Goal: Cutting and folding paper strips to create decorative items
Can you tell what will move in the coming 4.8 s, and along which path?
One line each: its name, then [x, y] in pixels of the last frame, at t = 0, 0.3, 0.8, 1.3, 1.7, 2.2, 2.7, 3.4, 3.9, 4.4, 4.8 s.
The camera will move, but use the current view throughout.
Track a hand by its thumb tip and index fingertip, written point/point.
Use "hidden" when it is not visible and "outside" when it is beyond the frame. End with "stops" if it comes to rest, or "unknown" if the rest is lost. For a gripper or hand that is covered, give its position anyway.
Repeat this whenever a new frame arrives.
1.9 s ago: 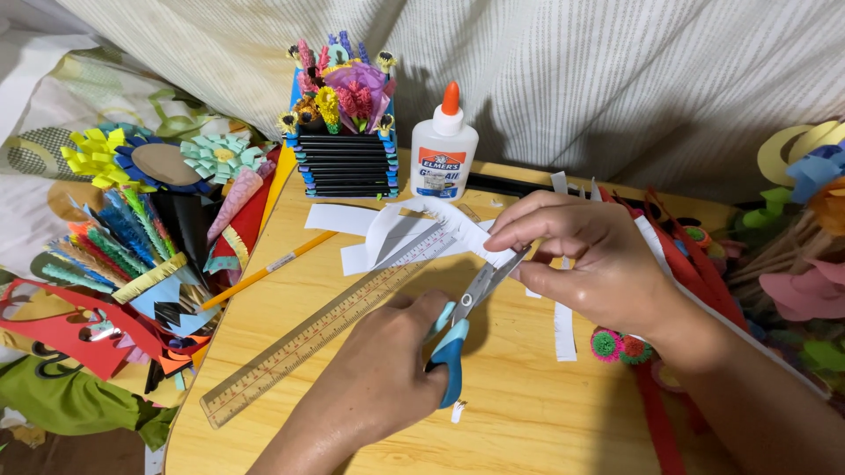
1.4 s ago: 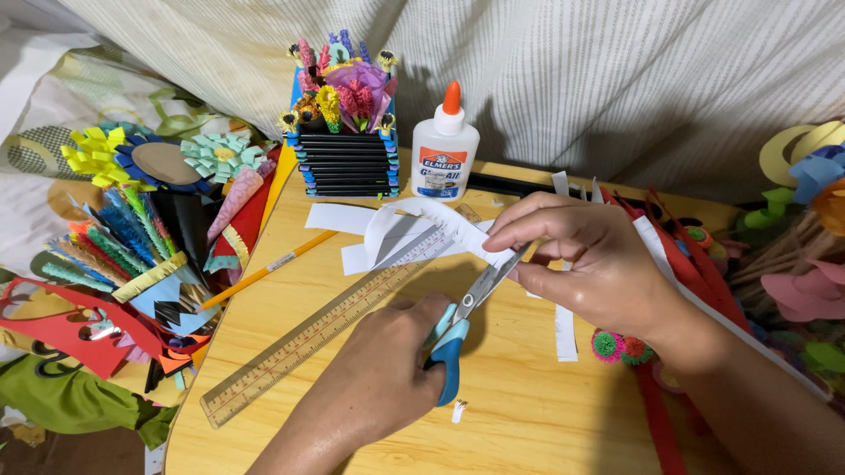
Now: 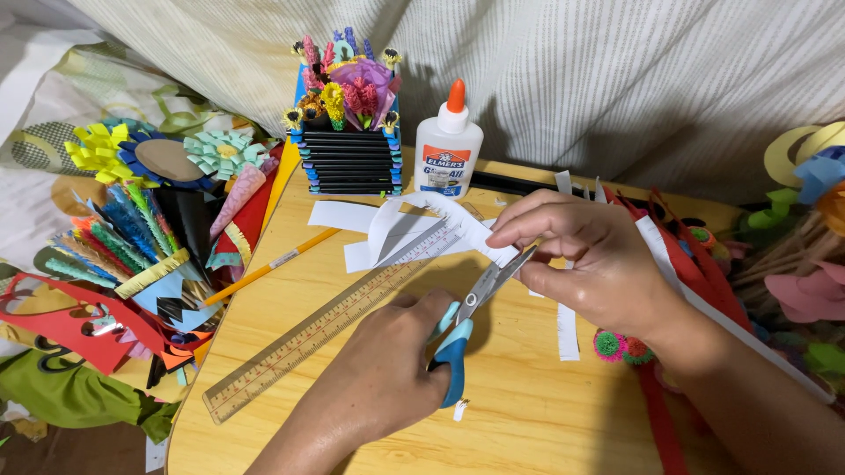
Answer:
blue-handled scissors: [466, 309] [466, 307] [466, 309] [466, 308] [466, 309] [452, 302] [454, 303] [458, 304] [451, 300] [468, 350] [462, 357]
fringed white paper strip: [456, 215] [457, 217] [457, 218] [458, 218] [459, 214] [468, 206] [464, 211] [460, 222] [463, 212] [468, 219] [461, 291]
left hand: [432, 367]/[455, 331] [432, 366]/[452, 335] [434, 363]/[451, 337] [432, 360]/[450, 338] [431, 367]/[450, 333] [414, 362]/[430, 320] [417, 364]/[434, 328] [422, 366]/[443, 331] [416, 364]/[439, 323] [439, 386]/[454, 318] [453, 306]/[437, 304]
right hand: [522, 267]/[496, 245] [522, 268]/[496, 246] [522, 268]/[496, 247] [521, 267]/[495, 245] [522, 267]/[496, 244] [517, 245]/[512, 235] [521, 262]/[492, 232] [511, 262]/[494, 244] [509, 258]/[495, 241] [508, 242]/[524, 211] [470, 301]/[463, 266]

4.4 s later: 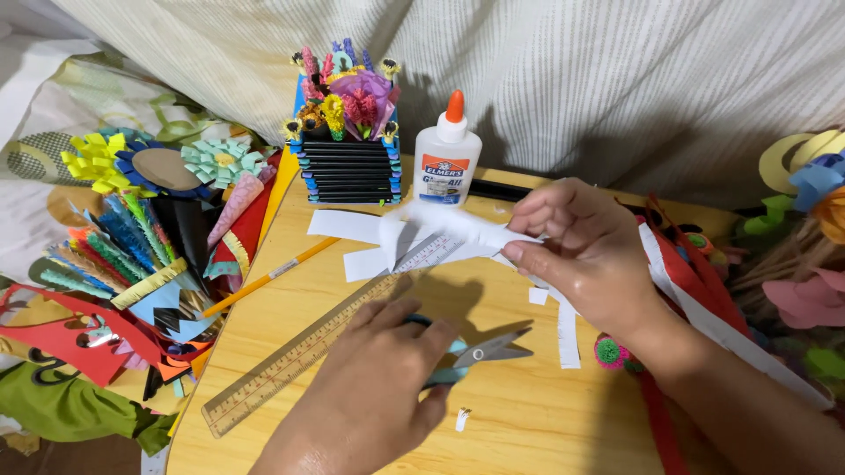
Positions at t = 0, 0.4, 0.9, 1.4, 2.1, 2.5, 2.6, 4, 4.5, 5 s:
fringed white paper strip: [465, 227] [459, 300] [451, 289] [452, 292] [454, 295] [450, 300] [451, 296] [454, 295] [458, 298] [462, 295]
left hand: [438, 395]/[452, 326] [451, 315]/[436, 313] [435, 290]/[430, 299] [439, 288]/[438, 299] [444, 291]/[439, 303] [441, 294]/[435, 302] [438, 292]/[434, 305] [431, 293]/[435, 300] [439, 297]/[444, 308] [442, 293]/[441, 308]
right hand: [505, 249]/[521, 219] [468, 308]/[460, 273] [450, 303]/[450, 284] [447, 309]/[453, 301] [450, 310]/[453, 306] [451, 311]/[451, 310] [454, 309]/[456, 307] [454, 307]/[459, 303] [449, 317]/[454, 308] [442, 325]/[444, 307]

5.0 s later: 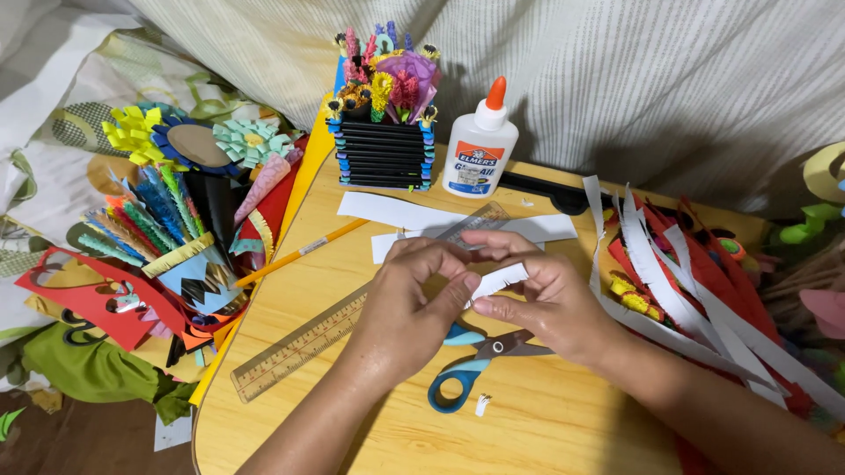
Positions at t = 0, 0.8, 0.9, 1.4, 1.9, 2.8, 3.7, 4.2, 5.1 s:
right hand: [469, 310]/[472, 292] [479, 294]/[464, 272] [476, 307]/[468, 287] [481, 301]/[465, 275] [479, 303]/[480, 291] [474, 304]/[464, 271] [481, 300]/[468, 287] [477, 309]/[469, 290] [480, 304]/[461, 263]

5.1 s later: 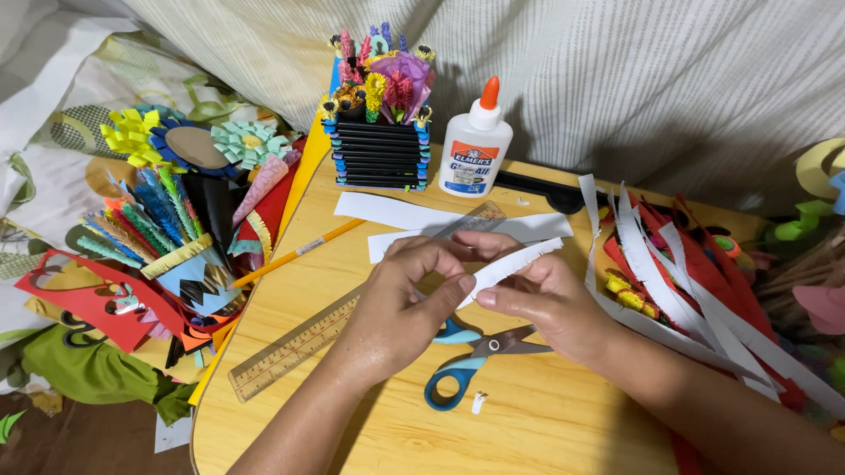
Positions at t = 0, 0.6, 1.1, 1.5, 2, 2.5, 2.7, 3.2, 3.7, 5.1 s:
fringed white paper strip: [499, 269] [501, 259] [500, 255] [495, 253] [493, 254] [476, 271] [497, 283] [750, 399] [660, 343] hidden
transparent ruler: [351, 309] [351, 309] [351, 309] [351, 309] [351, 309] [351, 309] [351, 309] [351, 309] [371, 288] [396, 324]
left hand: [466, 280]/[465, 288] [464, 279]/[461, 283] [454, 272]/[461, 287] [466, 282]/[464, 285] [462, 274]/[470, 284] [470, 272]/[473, 276] [480, 288]/[499, 279] [717, 320]/[734, 343] [452, 231]/[462, 204] [400, 264]/[396, 249]
right hand: [475, 302]/[456, 261] [485, 286]/[472, 263] [494, 269]/[478, 255] [489, 272]/[484, 275] [486, 270]/[477, 275] [460, 393]/[436, 345] [442, 407]/[412, 371] [421, 457]/[413, 453] [426, 440]/[413, 374] [539, 268]/[539, 234]

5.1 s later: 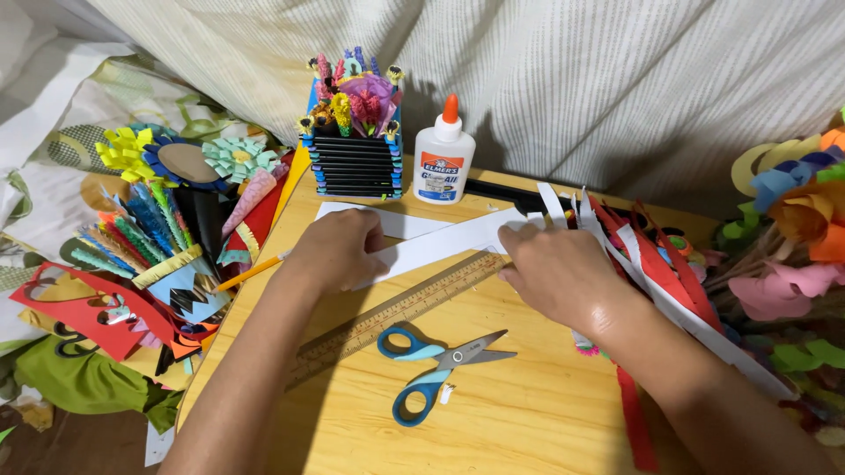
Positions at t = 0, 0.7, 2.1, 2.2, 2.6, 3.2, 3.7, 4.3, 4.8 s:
plain white paper strip: [436, 245] [417, 252] [371, 279] [369, 280] [365, 282] [360, 289] stops
left hand: [380, 269]/[376, 256] [355, 261]/[357, 263] [318, 289]/[324, 277] [309, 299]/[313, 285] [306, 299]/[305, 288] [298, 301]/[308, 299] [295, 307]/[307, 303] [302, 308]/[310, 302] [304, 311]/[314, 303]
right hand: [509, 270]/[509, 239] [516, 189]/[505, 177] [380, 268]/[370, 261] [380, 265]/[370, 260] [383, 260]/[379, 263] [391, 258]/[374, 271] [391, 256]/[374, 275] [391, 259]/[378, 278] [388, 266]/[383, 280]

